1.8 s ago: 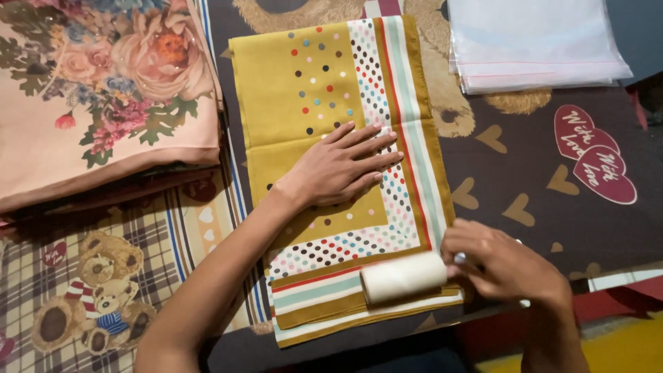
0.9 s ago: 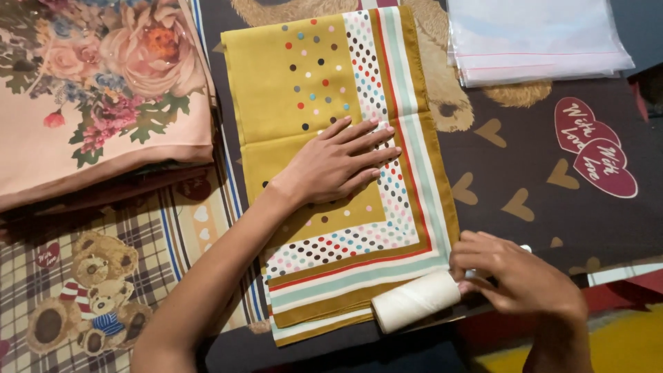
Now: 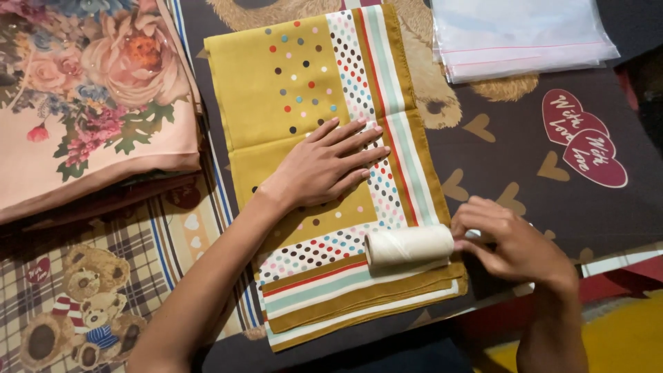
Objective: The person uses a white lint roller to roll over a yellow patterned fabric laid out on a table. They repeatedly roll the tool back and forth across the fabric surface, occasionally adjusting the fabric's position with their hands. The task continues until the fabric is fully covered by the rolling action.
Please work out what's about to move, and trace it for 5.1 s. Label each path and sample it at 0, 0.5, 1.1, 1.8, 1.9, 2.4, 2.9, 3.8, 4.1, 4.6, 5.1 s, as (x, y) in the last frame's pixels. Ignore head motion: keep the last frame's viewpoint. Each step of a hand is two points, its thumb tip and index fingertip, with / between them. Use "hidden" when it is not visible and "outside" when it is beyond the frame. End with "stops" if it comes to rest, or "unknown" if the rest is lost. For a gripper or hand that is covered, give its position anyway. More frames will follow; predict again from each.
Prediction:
white lint roller: (421, 245) (431, 273) (432, 243) (439, 243) (437, 244) (451, 279) (435, 181) (440, 207) (434, 194) (431, 200) (414, 185)
left hand: (367, 176)/(390, 148) (367, 177)/(390, 147) (367, 175)/(390, 147) (367, 176)/(390, 148) (367, 176)/(390, 148) (368, 177)/(390, 147) (368, 175)/(390, 148) (431, 304)/(460, 269) stops
right hand: (455, 247)/(455, 245) (463, 266)/(461, 266) (463, 246)/(465, 244) (473, 243)/(469, 241) (472, 243)/(470, 242) (478, 270)/(481, 267) (476, 184)/(470, 181) (469, 204)/(472, 200) (471, 194)/(464, 187) (459, 195)/(465, 193) (454, 182)/(448, 180)

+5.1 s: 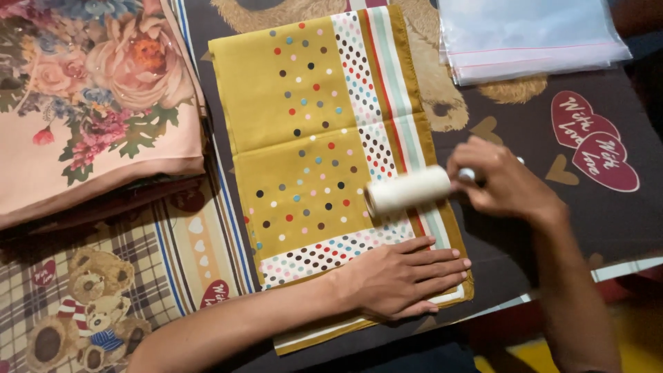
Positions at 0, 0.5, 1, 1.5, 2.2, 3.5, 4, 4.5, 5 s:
white lint roller: (420, 189) (413, 171) (404, 213) (382, 182) (374, 191) (330, 175) (311, 177) (312, 194) (299, 153)
left hand: (437, 310)/(467, 276) (437, 310)/(466, 274) (436, 308)/(466, 276) (437, 309)/(467, 275) (438, 309)/(468, 275) (412, 300)/(437, 263) (400, 290)/(419, 238) (398, 288)/(411, 238) (399, 285)/(415, 229)
right hand: (460, 186)/(455, 184) (448, 176)/(448, 170) (440, 203)/(440, 203) (421, 186)/(416, 180) (414, 192)/(405, 185) (369, 172)/(362, 168) (351, 175)/(346, 175) (352, 184)/(346, 183) (339, 149)/(332, 149)

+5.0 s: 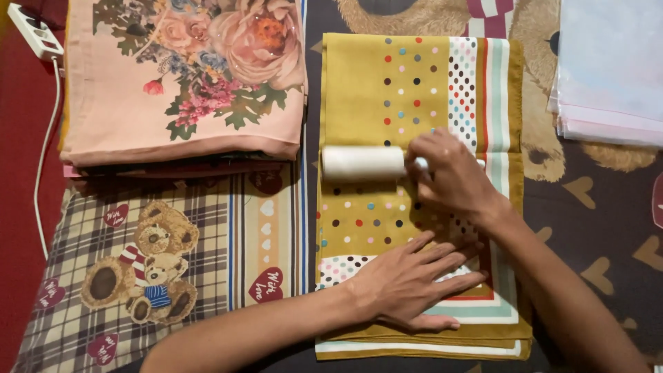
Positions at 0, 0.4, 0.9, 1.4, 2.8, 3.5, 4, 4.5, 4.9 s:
white lint roller: (375, 163) (377, 149) (377, 155) (384, 201) (377, 173) (415, 200) (415, 165) (413, 172) (414, 170)
right hand: (416, 169)/(411, 168) (411, 158)/(411, 158) (408, 167)/(411, 162) (428, 199)/(423, 198) (415, 182)/(414, 178) (463, 194)/(451, 192) (463, 174)/(457, 165) (462, 176)/(456, 176) (453, 177)/(457, 174)

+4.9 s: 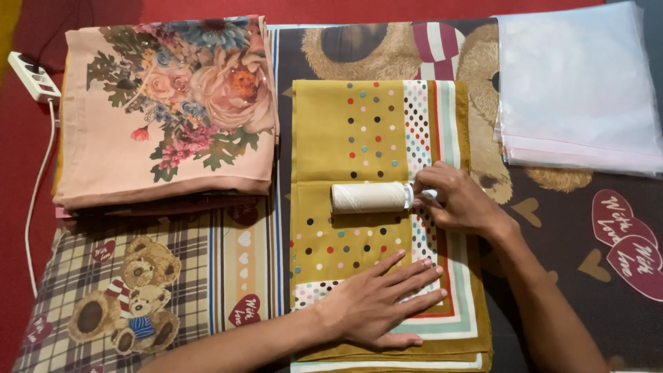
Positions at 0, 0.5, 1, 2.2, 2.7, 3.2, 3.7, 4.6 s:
white lint roller: (382, 197) (382, 201) (394, 246) (417, 216) (416, 213) (421, 182) (429, 194) (435, 214)
left hand: (420, 342)/(449, 291) (422, 340)/(448, 290) (420, 355)/(452, 313) (424, 367)/(459, 335) (424, 367)/(462, 349) (431, 369)/(462, 359) (454, 341)/(484, 317) (451, 343)/(483, 319)
right hand: (417, 202)/(420, 200) (416, 206)/(422, 202) (437, 246)/(431, 240) (463, 219)/(459, 220) (460, 219)/(460, 218) (460, 198)/(459, 194) (477, 202)/(471, 201) (483, 220)/(474, 216)

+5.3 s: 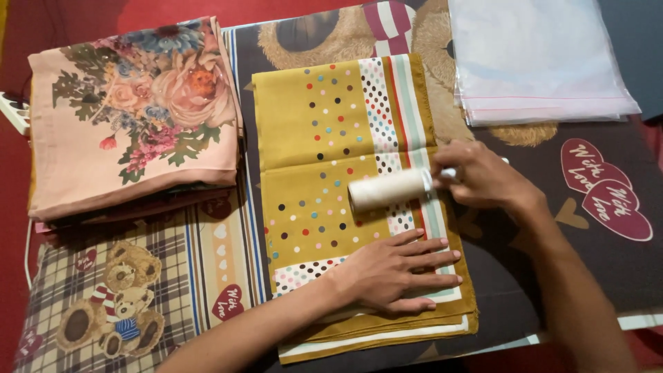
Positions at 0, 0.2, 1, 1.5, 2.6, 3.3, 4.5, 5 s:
white lint roller: (399, 188) (394, 151) (425, 156) (442, 188) (445, 183) (525, 178) stops
yellow polka-dot fabric with striped border: (358, 206) (358, 206) (358, 206) (358, 206) (358, 206) (358, 206) (356, 156) (356, 177)
left hand: (434, 305)/(461, 279) (435, 306)/(464, 280) (436, 306)/(465, 282) (438, 307)/(466, 282) (437, 307)/(467, 281) (269, 354)/(308, 310) (280, 245)/(261, 207) (282, 284)/(274, 278)
right hand: (442, 183)/(439, 180) (433, 160)/(431, 158) (462, 169)/(458, 161) (487, 187)/(477, 184) (491, 186)/(476, 180) (542, 209)/(575, 182) (444, 222)/(458, 149) (451, 247)/(465, 179)

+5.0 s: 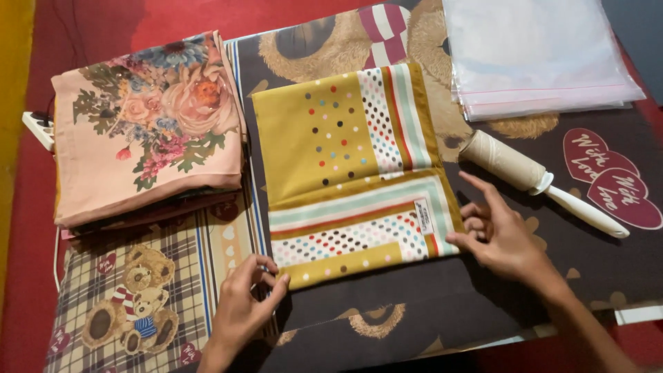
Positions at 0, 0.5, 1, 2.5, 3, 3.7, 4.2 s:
white lint roller: (516, 168) (516, 168) (516, 168) (516, 168) (492, 228) (436, 237) (440, 259)
yellow polka-dot fabric with striped border: (353, 174) (361, 188) (364, 205) (348, 169) stops
left hand: (286, 280)/(278, 274) (273, 231)/(263, 211) (301, 144)/(303, 133) (353, 151)/(348, 114) (410, 193)/(441, 189) (418, 205)/(439, 191) (419, 205)/(438, 191)
right hand: (449, 240)/(461, 172) (448, 196)/(449, 144) (403, 133)/(391, 120) (488, 168)/(501, 117) (548, 234)/(530, 223) (497, 244)/(476, 230) (504, 255)/(486, 253)

